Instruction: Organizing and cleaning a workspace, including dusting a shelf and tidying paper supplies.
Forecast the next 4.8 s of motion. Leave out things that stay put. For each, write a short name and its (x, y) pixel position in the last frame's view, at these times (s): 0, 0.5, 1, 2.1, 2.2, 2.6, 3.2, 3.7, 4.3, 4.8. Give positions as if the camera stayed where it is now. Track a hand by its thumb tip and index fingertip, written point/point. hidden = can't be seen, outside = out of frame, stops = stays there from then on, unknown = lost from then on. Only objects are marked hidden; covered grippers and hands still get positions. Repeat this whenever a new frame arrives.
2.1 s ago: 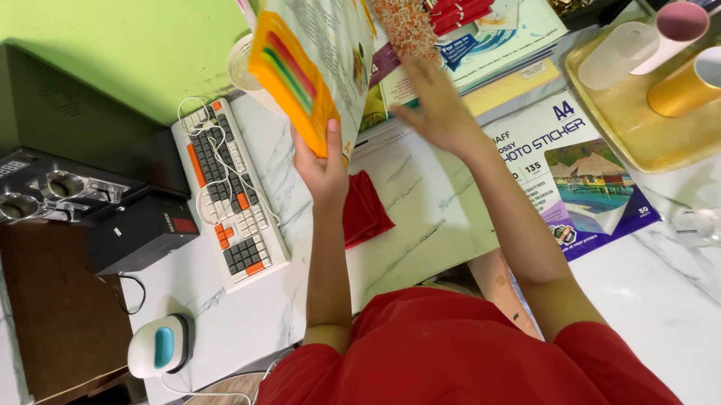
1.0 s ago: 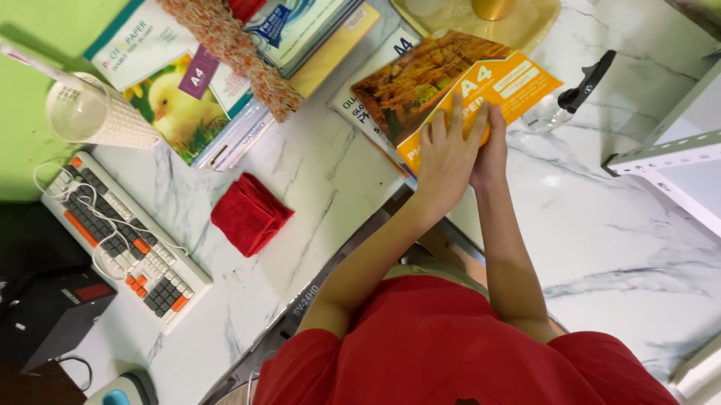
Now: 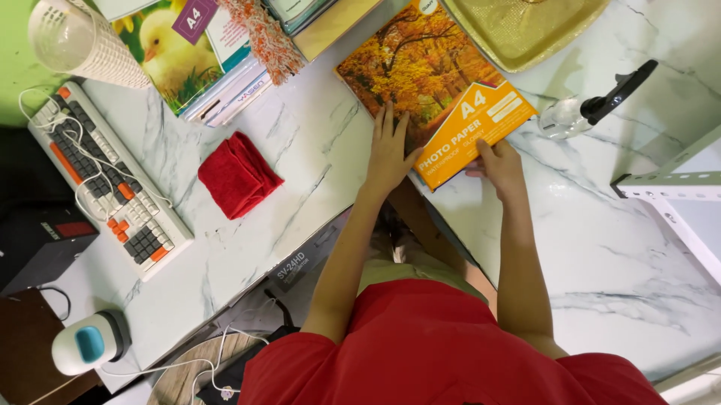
orange A4 photo paper pack: (435, 92) (425, 83) (404, 73) stops
orange and white fluffy duster: (265, 36) (265, 36) (265, 36) outside outside (153, 1) outside outside outside outside
teal photo paper pack with chick picture: (180, 47) (180, 47) (180, 47) (180, 47) (180, 47) (180, 47) (180, 47) (180, 47) (181, 26) (78, 11)
white mesh basket: (85, 45) (85, 45) (85, 45) (85, 45) (100, 53) (59, 35) outside stops
left hand: (422, 149)/(406, 111) (419, 155)/(412, 125) (286, 94)/(271, 70) (184, 93)/(128, 76) (153, 84)/(92, 72) (115, 55)/(60, 42) (143, 68)/(112, 50) (204, 58)/(141, 29) (252, 83)/(214, 41) (100, 39)/(91, 30)
right hand: (481, 140)/(475, 141) (438, 137)/(439, 142) (295, 56)/(294, 25) (227, 39)/(217, 14) (226, 36)/outside (213, 70)/(192, 30) (283, 70)/(269, 30) (302, 69)/(289, 36) (309, 61)/(292, 11) (303, 74)/(291, 27)

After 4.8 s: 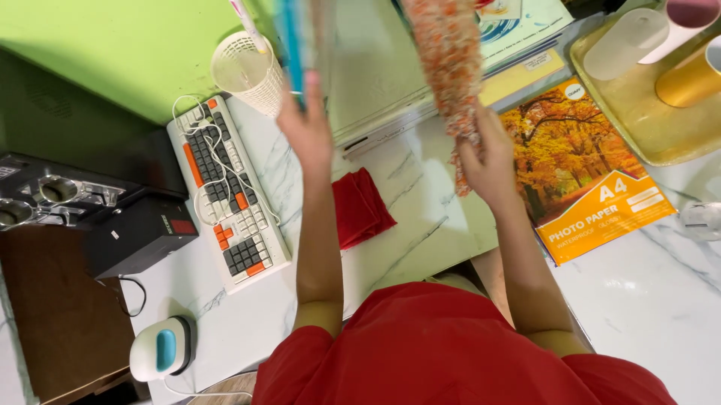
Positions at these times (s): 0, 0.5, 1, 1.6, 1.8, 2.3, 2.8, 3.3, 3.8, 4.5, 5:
orange and white fluffy duster: (447, 62) (412, 46) (352, 57) (400, 40) (406, 62) stops
teal photo paper pack with chick picture: (302, 51) (316, 76) (319, 86) (296, 72) (313, 71) (543, 94) (690, 171) (668, 201) (656, 203) (609, 192) (579, 169)
left hand: (313, 75)/(303, 66) (275, 120)/(288, 104) (281, 114)/(289, 105) (288, 123)/(286, 114) (318, 126)/(318, 130) (506, 138)/(510, 103) (677, 256)/(715, 204) (541, 137)/(542, 138) (531, 142)/(541, 143) (501, 142)/(508, 143) (500, 150)/(497, 159)
right hand: (464, 138)/(471, 100) (443, 106)/(439, 75) (431, 122)/(413, 106) (401, 90)/(416, 54) (374, 137)/(375, 76) (461, 152)/(516, 100) (682, 218)/(652, 192) outside outside/(710, 229) (675, 243)/(652, 215) (636, 225)/(606, 204)

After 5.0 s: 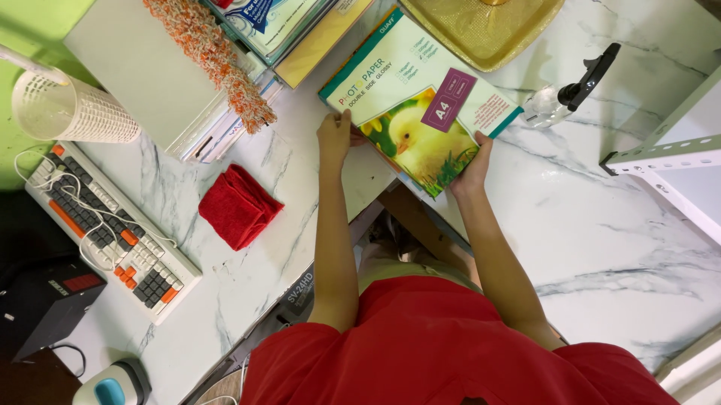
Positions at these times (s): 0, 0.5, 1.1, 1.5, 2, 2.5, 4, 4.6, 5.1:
orange and white fluffy duster: (214, 58) (214, 58) (214, 58) (226, 45) (220, 39) (180, 55) (267, 16) (196, 47) (207, 50)
white mesh basket: (72, 109) (72, 109) (72, 109) (72, 109) (72, 109) (108, 112) (71, 92) stops
pale sheet pack in clear sleeve: (141, 73) (141, 73) (141, 73) (141, 73) (141, 73) (141, 73) (151, 60) (182, 62) (169, 84)
left hand: (345, 107)/(350, 115) (351, 106)/(347, 118) (326, 123)/(329, 122) (194, 140)/(164, 130) (196, 143)/(155, 137) (108, 135)/(85, 132) (210, 93)/(201, 76) (169, 129)/(153, 114) (155, 126)/(141, 120)
right hand: (480, 132)/(455, 122) (466, 128)/(466, 151) (340, 137)/(346, 131) (232, 103)/(223, 47) (256, 96)/(241, 64) (221, 115)/(202, 72) (297, 72)/(281, 30) (287, 107)/(269, 83) (284, 104)/(264, 81)

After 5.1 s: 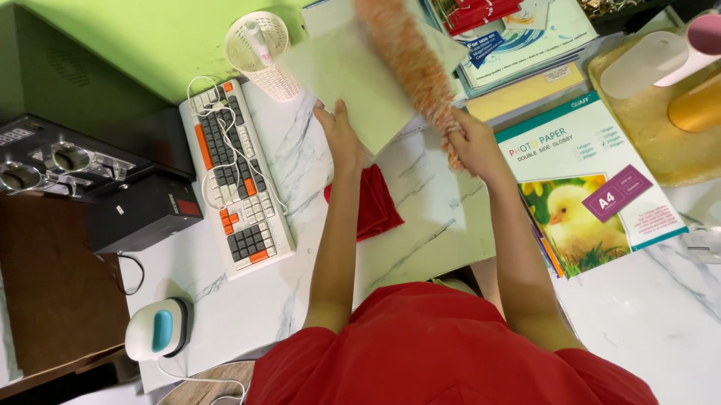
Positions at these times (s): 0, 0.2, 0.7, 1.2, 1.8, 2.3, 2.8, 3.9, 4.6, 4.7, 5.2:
orange and white fluffy duster: (411, 65) (435, 52) (431, 23) (431, 23) (431, 23) (431, 23) (444, 50) (387, 56) (384, 59) (387, 61) (460, 66)
white mesh basket: (264, 54) (264, 54) (264, 54) (264, 54) (264, 54) (264, 54) (264, 54) (283, 57) (257, 51) stops
pale sheet pack in clear sleeve: (363, 77) (369, 66) (473, 60) (556, 123) (595, 193) (605, 183) (593, 179) stops
pale sheet pack in clear sleeve: (327, 17) (327, 17) (327, 17) (327, 17) (327, 17) (327, 17) (327, 17) (327, 17) (327, 17) (327, 17) (383, 60)
left hand: (341, 103)/(331, 93) (357, 92)/(339, 70) (468, 135)/(483, 83) (471, 121)/(450, 87) (545, 196)/(562, 174) (552, 199)/(559, 171) (411, 117)/(402, 95) (324, 77)/(282, 63) (327, 78)/(292, 57) (355, 83)/(327, 57) (422, 126)/(405, 82)
right hand: (452, 135)/(445, 109) (455, 111)/(457, 86) (457, 118)/(470, 80) (601, 157)/(610, 140) (653, 247)/(715, 247) (604, 198)/(632, 181) (450, 111)/(466, 80) (404, 117)/(413, 83) (401, 113)/(410, 82) (406, 112)/(411, 80) (480, 129)/(486, 90)

